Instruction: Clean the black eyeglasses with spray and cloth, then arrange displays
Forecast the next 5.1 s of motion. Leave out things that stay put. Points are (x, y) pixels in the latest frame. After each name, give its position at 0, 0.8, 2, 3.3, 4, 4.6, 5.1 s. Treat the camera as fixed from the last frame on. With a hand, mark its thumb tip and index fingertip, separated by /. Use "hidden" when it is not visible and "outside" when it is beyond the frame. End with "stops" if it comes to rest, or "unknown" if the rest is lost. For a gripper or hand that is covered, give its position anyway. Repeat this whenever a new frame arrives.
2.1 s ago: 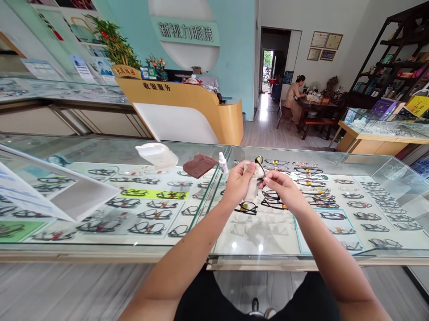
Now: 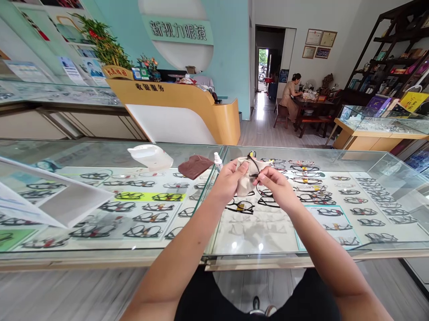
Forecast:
black-framed eyeglasses: (254, 172) (254, 173) (267, 167) (262, 168) (266, 163) (281, 158) (257, 116)
beige cleaning cloth: (244, 178) (245, 178) (242, 172) (243, 172) (234, 168) (239, 151) (201, 124)
left hand: (253, 162)/(252, 166) (251, 160)/(251, 168) (233, 146)/(240, 155) (234, 154)/(241, 147) (226, 146)/(235, 146) (274, 166)/(268, 135) (247, 128)/(220, 97)
right hand: (259, 173)/(261, 181) (256, 175)/(257, 182) (267, 166)/(267, 174) (261, 174)/(261, 177) (263, 170)/(265, 175) (283, 153)/(284, 164) (274, 142)/(287, 111)

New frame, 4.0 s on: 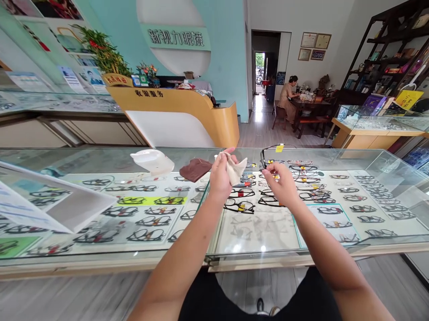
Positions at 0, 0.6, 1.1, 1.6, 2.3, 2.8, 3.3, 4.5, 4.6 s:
black-framed eyeglasses: (265, 163) (279, 157) (255, 119) (259, 114) (257, 111) (256, 112) (257, 113) (257, 109) (257, 109)
beige cleaning cloth: (234, 169) (238, 152) (202, 128) (206, 127) (207, 124) (208, 127) (210, 128) (210, 124) (210, 124)
left hand: (226, 148)/(234, 148) (272, 165)/(266, 137) (246, 130)/(220, 102) (246, 128)/(226, 103) (244, 124)/(217, 101) (245, 124)/(215, 106) (248, 125)/(217, 105) (240, 121)/(223, 104) (240, 121)/(223, 104)
right hand: (262, 170)/(265, 175) (280, 152)/(281, 163) (271, 142)/(283, 113) (280, 130)/(290, 106) (282, 124)/(288, 106) (281, 126)/(282, 108) (281, 128)/(280, 111) (284, 123)/(286, 100) (285, 123)/(287, 101)

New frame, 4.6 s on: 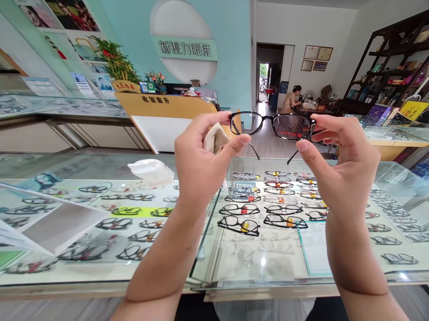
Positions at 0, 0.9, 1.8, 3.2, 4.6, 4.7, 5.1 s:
black-framed eyeglasses: (269, 124) (268, 126) (267, 124) (257, 121) (257, 121) (258, 122) (266, 124)
beige cleaning cloth: (215, 139) (214, 144) (212, 140) (217, 141) (220, 142) (220, 144) (225, 147)
left hand: (250, 137)/(231, 116) (258, 141)/(225, 120) (252, 142)/(221, 117) (253, 148)/(206, 106) (254, 140)/(215, 112) (259, 143)/(216, 111) (259, 142)/(216, 108)
right hand: (302, 140)/(305, 115) (296, 142)/(297, 122) (294, 142)/(301, 120) (288, 142)/(300, 112) (289, 140)/(288, 115) (292, 138)/(287, 117) (317, 133)/(305, 110)

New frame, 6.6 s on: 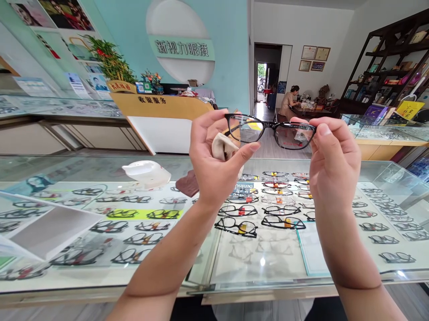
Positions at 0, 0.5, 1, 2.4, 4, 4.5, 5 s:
black-framed eyeglasses: (269, 130) (266, 132) (262, 127) (247, 175) (244, 183) stops
beige cleaning cloth: (223, 147) (219, 149) (227, 160) (182, 149) hidden hidden (239, 218)
thin dark-framed eyeglasses: hidden hidden hidden hidden (244, 164) (269, 168) (243, 188)
left hand: (258, 151)/(225, 114) (260, 149)/(218, 119) (245, 136)/(229, 121) (208, 145)/(194, 157) unknown
right hand: (320, 125)/(306, 126) (313, 128)/(299, 126) (300, 136)/(286, 116) (250, 181)/(253, 178) (251, 165)/(248, 171) (277, 178)/(268, 172) (264, 198)/(248, 191)

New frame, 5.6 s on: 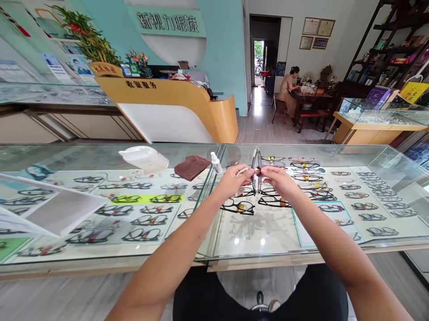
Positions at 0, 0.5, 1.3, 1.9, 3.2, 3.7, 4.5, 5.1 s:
beige cleaning cloth: (241, 173) (228, 180) (231, 165) (253, 177) hidden hidden hidden hidden
thin dark-framed eyeglasses: (257, 171) (260, 170) (272, 156) (271, 160) (290, 148) (284, 153) (256, 173) (254, 173)
small white spray bottle: (217, 163) (217, 163) (217, 163) (217, 163) (216, 161) (212, 153) (234, 176) (240, 181)
left hand: (258, 170)/(252, 176) (244, 163)/(235, 170) (245, 166)/(241, 166) (257, 177)/(257, 174) (221, 160)/(215, 160) (223, 157)/(218, 156) (231, 158)/(235, 188) (243, 166)/(242, 192)
right hand: (259, 170)/(259, 173) (265, 170)/(268, 171) (275, 157)/(277, 162) (273, 160)/(271, 164) (290, 149)/(290, 152) (286, 154)/(286, 157) (256, 176)/(261, 178) (255, 178)/(260, 179)

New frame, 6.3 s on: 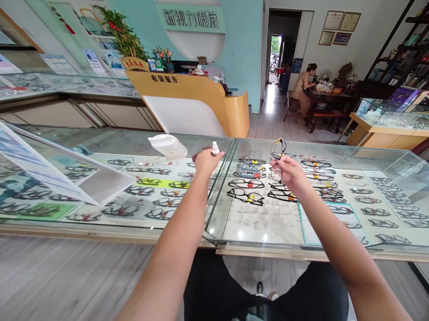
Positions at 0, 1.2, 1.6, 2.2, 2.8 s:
beige cleaning cloth: hidden (247, 165) (253, 171) (275, 165) (265, 160)
thin dark-framed eyeglasses: (278, 160) (281, 157) (270, 166) (295, 151) (292, 153)
left hand: (223, 153)/(219, 156) (246, 164)/(247, 141) (256, 163)/(256, 148) (270, 175)/(265, 168) (256, 150)/(257, 153)
right hand: (278, 161)/(281, 164) (283, 159)/(285, 163) (270, 171)/(273, 172) (296, 151)/(297, 157) (292, 153)/(296, 158)

